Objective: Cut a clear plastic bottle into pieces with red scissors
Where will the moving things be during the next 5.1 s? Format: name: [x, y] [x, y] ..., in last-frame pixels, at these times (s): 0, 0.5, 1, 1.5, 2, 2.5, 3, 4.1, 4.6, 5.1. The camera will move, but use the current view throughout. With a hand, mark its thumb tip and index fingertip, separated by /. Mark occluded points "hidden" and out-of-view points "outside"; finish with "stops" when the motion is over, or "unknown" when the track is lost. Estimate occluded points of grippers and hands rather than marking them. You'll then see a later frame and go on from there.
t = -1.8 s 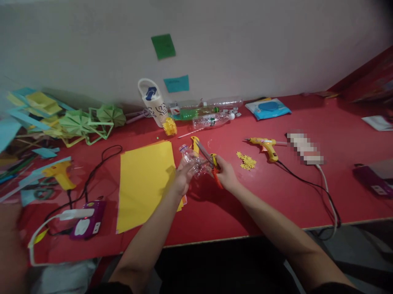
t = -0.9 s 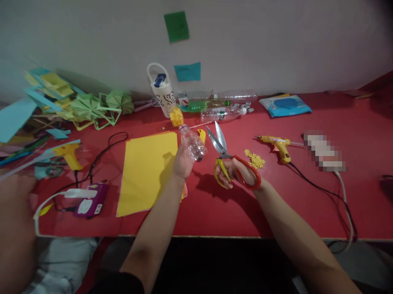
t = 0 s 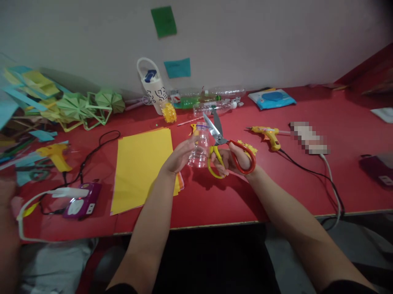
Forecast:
clear plastic bottle top section: [200, 147] [188, 134] [183, 133] [178, 133] [179, 130] [178, 131] [179, 132] [182, 134] [180, 133] [183, 135]
scissors with red and yellow handles: [223, 145] [223, 145] [221, 148] [214, 160] [210, 162] [208, 162] stops
left hand: [195, 143]/[203, 138] [182, 131]/[191, 129] [177, 130]/[184, 127] [172, 130]/[176, 125] [178, 131]/[176, 124] [178, 133]/[175, 124] [176, 133]/[177, 126] [179, 133]/[180, 128] [178, 133]/[179, 129] [179, 131]/[184, 131]
right hand: [229, 141]/[211, 160] [226, 144]/[215, 160] [223, 151]/[215, 163] [211, 163]/[217, 175] [206, 168]/[214, 178] [204, 167]/[213, 178] [199, 168]/[212, 178] [198, 170]/[212, 179] [199, 169]/[212, 179] [198, 167]/[209, 180]

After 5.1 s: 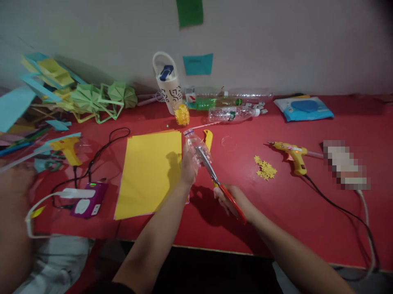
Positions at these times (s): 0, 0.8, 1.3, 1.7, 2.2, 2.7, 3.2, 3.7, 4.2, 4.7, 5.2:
clear plastic bottle top section: [196, 147] [201, 150] [203, 150] [204, 151] [194, 145] [185, 141] [185, 142] [188, 141] stops
right hand: [209, 186]/[218, 199] [210, 184]/[221, 199] [213, 181]/[221, 195] [213, 181]/[223, 197] [219, 182]/[220, 198] [215, 193]/[229, 199] [210, 186]/[223, 192] [214, 189]/[225, 195] stops

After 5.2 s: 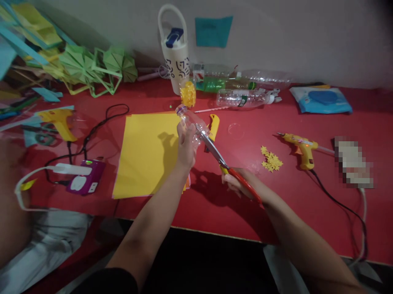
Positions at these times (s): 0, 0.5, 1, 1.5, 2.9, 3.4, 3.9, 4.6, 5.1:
clear plastic bottle top section: [193, 123] [193, 122] [197, 124] [198, 124] [202, 127] [206, 129] [210, 131] [211, 131] [193, 124]
left hand: [189, 122]/[187, 116] [192, 121]/[190, 117] [199, 124]/[194, 114] [196, 123]/[194, 112] [205, 131]/[199, 117] unknown
right hand: [220, 175]/[229, 184] [217, 174]/[230, 184] [216, 173]/[228, 183] [216, 172]/[229, 184] [217, 170]/[230, 182] [220, 167]/[229, 182] [223, 166]/[230, 182] [219, 168]/[230, 180] [223, 173]/[232, 182]

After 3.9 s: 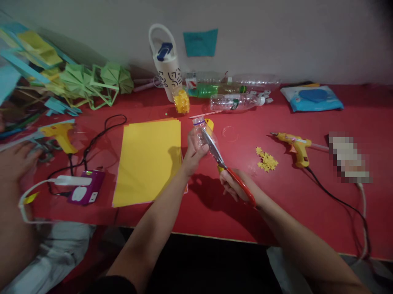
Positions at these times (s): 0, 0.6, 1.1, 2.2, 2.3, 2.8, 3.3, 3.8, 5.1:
clear plastic bottle top section: [203, 136] [204, 136] [186, 130] [187, 132] [187, 132] [186, 132] [187, 132] [190, 132] [190, 131]
left hand: [207, 144]/[195, 123] [208, 145]/[197, 124] [184, 129]/[185, 125] [190, 132]/[185, 128] [190, 132]/[185, 127] [189, 132]/[184, 128] [190, 132]/[184, 122] [193, 135]/[186, 120] [193, 136]/[189, 119]
right hand: [215, 170]/[225, 184] [212, 171]/[225, 183] [216, 177]/[228, 185] [211, 180]/[226, 187] stops

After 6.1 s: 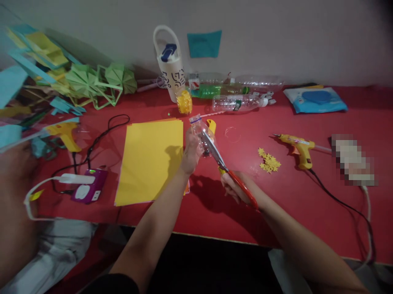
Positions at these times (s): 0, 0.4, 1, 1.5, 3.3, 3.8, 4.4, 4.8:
clear plastic bottle top section: [201, 136] [201, 135] [205, 137] [203, 137] [187, 133] stops
left hand: [196, 133]/[201, 125] [195, 134]/[203, 127] [200, 137]/[201, 128] [193, 131]/[197, 127] [187, 132]/[185, 129] [189, 132]/[187, 126] [186, 131]/[184, 122] [189, 131]/[185, 123]
right hand: [215, 174]/[227, 186] [213, 173]/[229, 186] [216, 170]/[228, 185] [215, 170]/[226, 185] [213, 179]/[222, 187] [213, 181]/[223, 188] stops

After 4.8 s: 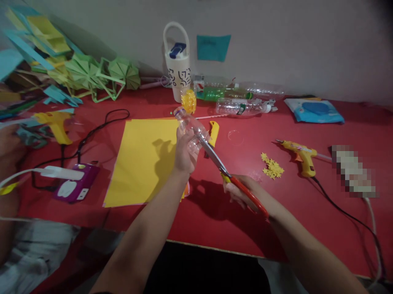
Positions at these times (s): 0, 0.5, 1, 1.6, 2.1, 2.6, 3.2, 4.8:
clear plastic bottle top section: [191, 127] [191, 128] [192, 128] [197, 129] [197, 131] [196, 130] [200, 133] [209, 135]
scissors with red and yellow handles: [227, 174] [227, 174] [225, 173] [224, 172] [225, 172] [224, 174] [225, 173] [231, 166]
left hand: [195, 127]/[189, 120] [195, 128]/[190, 119] [195, 127]/[190, 121] [190, 123]/[197, 122] [186, 124]/[197, 124] [187, 122]/[198, 122] [195, 125]/[201, 122] [208, 134]/[204, 126]
right hand: [220, 184]/[232, 193] [220, 184]/[230, 194] [215, 182]/[230, 193] [216, 180]/[228, 191] [217, 179]/[228, 192] [213, 181]/[229, 193] [214, 178]/[229, 192] [225, 170]/[230, 189]

